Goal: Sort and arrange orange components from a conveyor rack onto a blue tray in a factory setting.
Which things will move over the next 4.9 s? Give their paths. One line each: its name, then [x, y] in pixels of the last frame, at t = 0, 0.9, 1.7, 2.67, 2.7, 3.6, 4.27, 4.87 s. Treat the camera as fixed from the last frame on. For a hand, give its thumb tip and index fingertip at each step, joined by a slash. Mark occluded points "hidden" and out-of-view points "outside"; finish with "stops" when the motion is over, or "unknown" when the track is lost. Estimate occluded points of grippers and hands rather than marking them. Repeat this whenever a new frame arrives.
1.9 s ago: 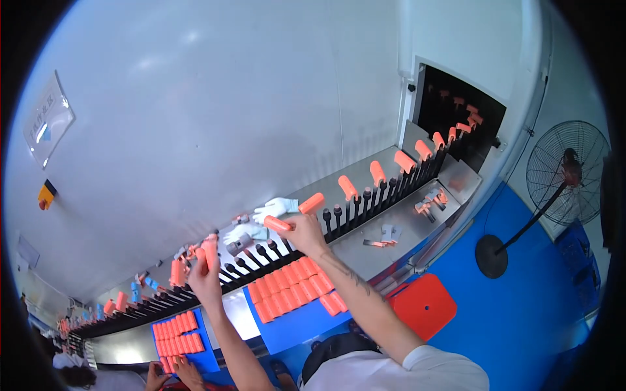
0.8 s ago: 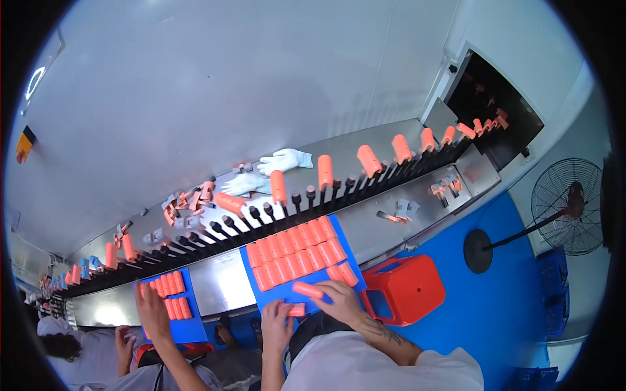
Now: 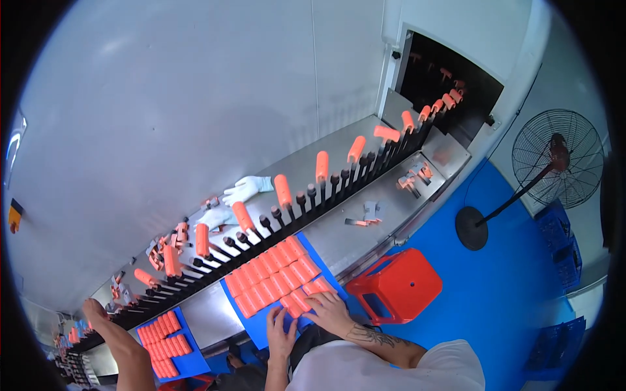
blue tray: [284, 291] [284, 291] [284, 291] [284, 291] [284, 291] [284, 291] [303, 280] [294, 301]
orange plastic shell: [291, 306] [295, 307] [295, 307] [295, 307] [295, 307] [295, 307] [325, 287] [315, 301]
orange plastic shell: [302, 299] [305, 301] [305, 301] [305, 301] [305, 301] [305, 301] [334, 281] [319, 291]
orange plastic shell: hidden [177, 239] [271, 320] [275, 320] [275, 320] [275, 320] [308, 299] [309, 321]
orange plastic shell: hidden [257, 179] [282, 316] [285, 315] [285, 315] [285, 315] [316, 293] [312, 311]
orange plastic shell: hidden hidden hidden [208, 247] [205, 248] [231, 337] [275, 319] [297, 355]
orange plastic shell: hidden hidden hidden [241, 229] [237, 230] [237, 331] [283, 313] [301, 346]
left hand: [293, 320]/[285, 309] [177, 266]/[180, 264] [266, 335]/[256, 326] [212, 254]/[205, 263] [205, 258]/[200, 263] [238, 347]/[227, 338] [268, 328]/[251, 316] [299, 362]/[282, 357]
right hand: [308, 310]/[309, 301] [245, 220]/[246, 207] [279, 337]/[270, 326] [250, 236]/[252, 227] [245, 234]/[249, 226] [247, 346]/[238, 338] [344, 264]/[343, 262] [326, 270]/[318, 270]

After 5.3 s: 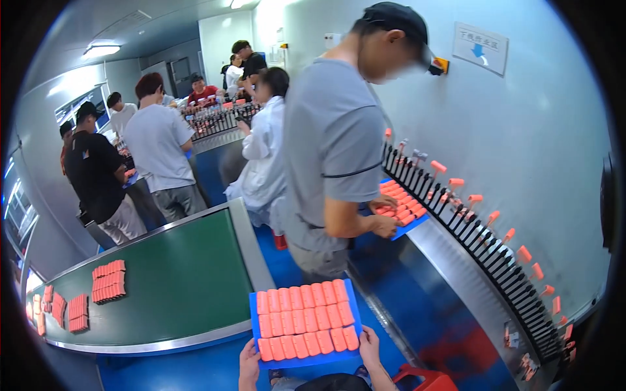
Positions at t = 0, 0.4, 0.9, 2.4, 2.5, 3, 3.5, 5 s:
blue tray: [306, 324] [253, 338] [248, 329] [229, 348] [256, 327] [338, 300] [418, 300] [401, 298]
orange plastic shell: [312, 343] [259, 354] [253, 340] hidden hidden hidden hidden hidden
orange plastic shell: [325, 341] [271, 350] [263, 336] hidden hidden hidden hidden hidden
orange plastic shell: [289, 347] [240, 361] [233, 345] hidden hidden hidden hidden hidden
orange plastic shell: [300, 345] [249, 358] [242, 343] hidden hidden hidden hidden hidden
orange plastic shell: [265, 349] [211, 363] [203, 348] hidden hidden hidden hidden hidden
orange plastic shell: [277, 348] [221, 361] [212, 346] hidden hidden hidden hidden hidden
left hand: [263, 353]/[258, 338] [211, 368]/[204, 355] [202, 355]/[197, 342] [171, 365]/[168, 350] [197, 333]/[202, 317] [296, 293]/[305, 275] [391, 275]/[401, 262] [485, 247]/[477, 240]
right hand: [361, 333]/[359, 327] [294, 336]/[293, 331] [280, 325]/[279, 319] unknown

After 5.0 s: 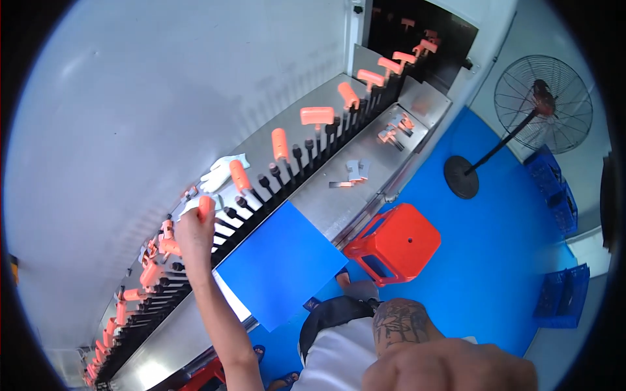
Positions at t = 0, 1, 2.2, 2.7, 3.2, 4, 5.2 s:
orange plastic shell: [205, 208] [291, 214] [290, 219] stops
orange plastic shell: hidden hidden [227, 192] [275, 278] [276, 244] [270, 234] [270, 234]
orange plastic shell: hidden hidden [256, 163] [298, 254] [286, 238] [280, 227] [280, 227]
orange plastic shell: hidden hidden hidden hidden hidden [238, 181] [259, 268]
orange plastic shell: hidden hidden hidden hidden hidden [278, 146] [267, 259]
left hand: [214, 208]/[205, 218] [302, 207]/[289, 215] [219, 213]/[210, 208] [266, 288]/[262, 276] [278, 260]/[268, 250] [243, 199]/[235, 195] [260, 281]/[247, 274]
right hand: outside [355, 229]/[345, 217] [261, 171]/[260, 160] [291, 267]/[287, 251] [290, 257]/[286, 248] [280, 164]/[284, 155] [272, 277]/[264, 268]

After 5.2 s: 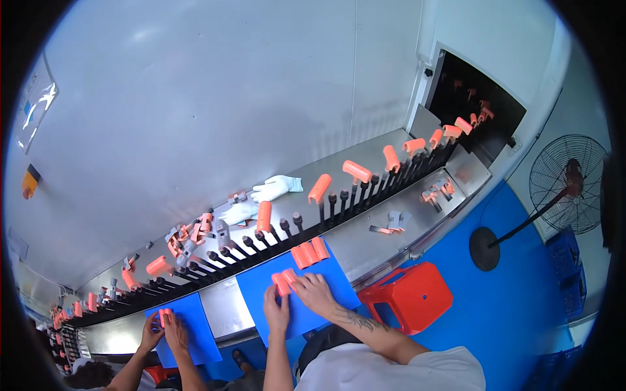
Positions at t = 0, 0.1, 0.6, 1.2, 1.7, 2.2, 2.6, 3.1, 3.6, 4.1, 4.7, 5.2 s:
orange plastic shell: [281, 284] [278, 274] [279, 268] stops
orange plastic shell: [291, 279] [288, 269] [289, 264] stops
orange plastic shell: hidden hidden hidden [294, 204] [265, 299] [262, 298] [260, 278] stops
orange plastic shell: hidden hidden hidden [329, 189] [305, 268] [273, 295] [272, 272] stops
orange plastic shell: hidden hidden hidden hidden hidden hidden hidden [301, 207] [246, 224] [245, 294] [249, 281] [255, 282]
orange plastic shell: hidden hidden hidden hidden hidden hidden hidden [347, 185] [291, 204] [289, 313] [324, 281] [330, 272]
left hand: [286, 295]/[275, 286] [284, 285]/[273, 276] [287, 295]/[277, 284] [304, 215]/[292, 218] [269, 304]/[257, 298] [262, 309]/[250, 300] [259, 295]/[253, 281] [300, 241]/[291, 236] [241, 230]/[235, 240] [239, 300]/[241, 288] [252, 292]/[242, 281] [268, 289]/[263, 282]
right hand: [298, 294]/[294, 284] [295, 285]/[291, 275] [335, 282]/[333, 274] [342, 202]/[347, 191] [310, 277]/[310, 263] [274, 312]/[269, 303] [280, 292]/[277, 278] [341, 204]/[347, 194] [292, 207]/[297, 200] [293, 321]/[290, 310] [323, 295]/[323, 288] [353, 257]/[355, 246]

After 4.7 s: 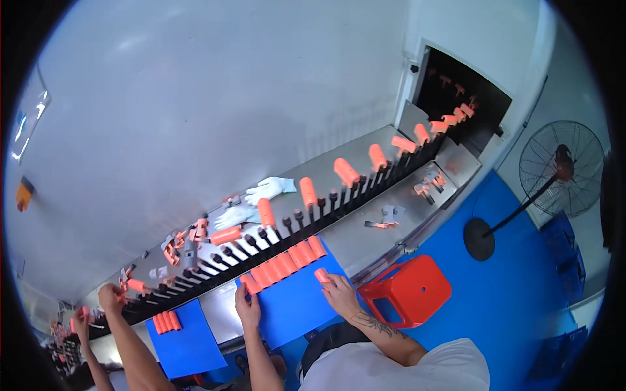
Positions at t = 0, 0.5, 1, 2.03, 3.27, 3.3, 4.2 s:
orange plastic shell: hidden hidden [264, 212] [306, 295] [307, 281] stops
orange plastic shell: hidden hidden [295, 199] [318, 291] [317, 274] stops
orange plastic shell: hidden hidden hidden hidden [263, 222] [261, 223] [276, 312]
orange plastic shell: hidden hidden hidden hidden [339, 174] [337, 178] [302, 286]
left hand: [253, 293]/[242, 283] [269, 289]/[264, 283] [278, 222]/[269, 219] [315, 302]/[303, 291] [288, 221]/[280, 207] [283, 224]/[275, 211] [274, 314]/[274, 304]
right hand: [325, 292]/[324, 284] [352, 251]/[353, 240] [313, 207]/[317, 198] [330, 300]/[328, 292] [363, 171]/[362, 167] [361, 174]/[360, 170] [311, 288]/[306, 275]

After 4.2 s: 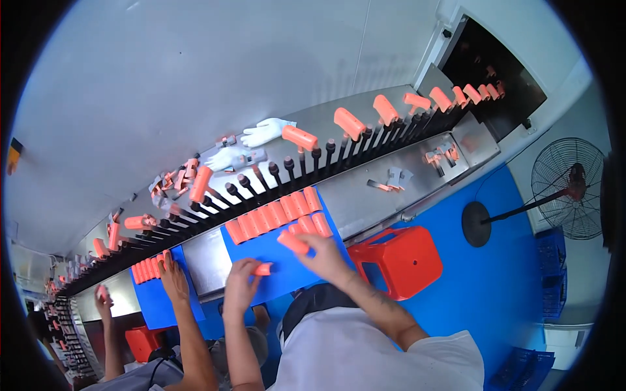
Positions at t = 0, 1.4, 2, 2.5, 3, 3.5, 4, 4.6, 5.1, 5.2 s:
orange plastic shell: [261, 269] [276, 246] stops
orange plastic shell: hidden [310, 135] [239, 158] [249, 281] [252, 261] [257, 258] stops
orange plastic shell: hidden [348, 113] [280, 141] [270, 274] [266, 256] stops
orange plastic shell: hidden hidden hidden hidden hidden [337, 124] [286, 152] [235, 272] [245, 261] [247, 259]
orange plastic shell: hidden hidden hidden hidden hidden [386, 110] [328, 138] [344, 258] [340, 250] [342, 249]
left hand: [256, 276]/[257, 264] [330, 166]/[332, 145] [254, 171]/[240, 169] [240, 291]/[244, 279] [256, 278]/[243, 266] [277, 265]/[268, 253] [287, 160]/[279, 164] [238, 272]/[232, 263] [242, 269]/[234, 257] [247, 266]/[235, 254]
right hand: [302, 251]/[298, 235] [360, 140]/[359, 129] [306, 149]/[308, 143] [274, 290]/[266, 280] [270, 278]/[265, 270] [345, 219]/[341, 211] [336, 144]/[337, 140] [344, 263]/[345, 247] [337, 264]/[344, 247] [338, 262]/[346, 242]

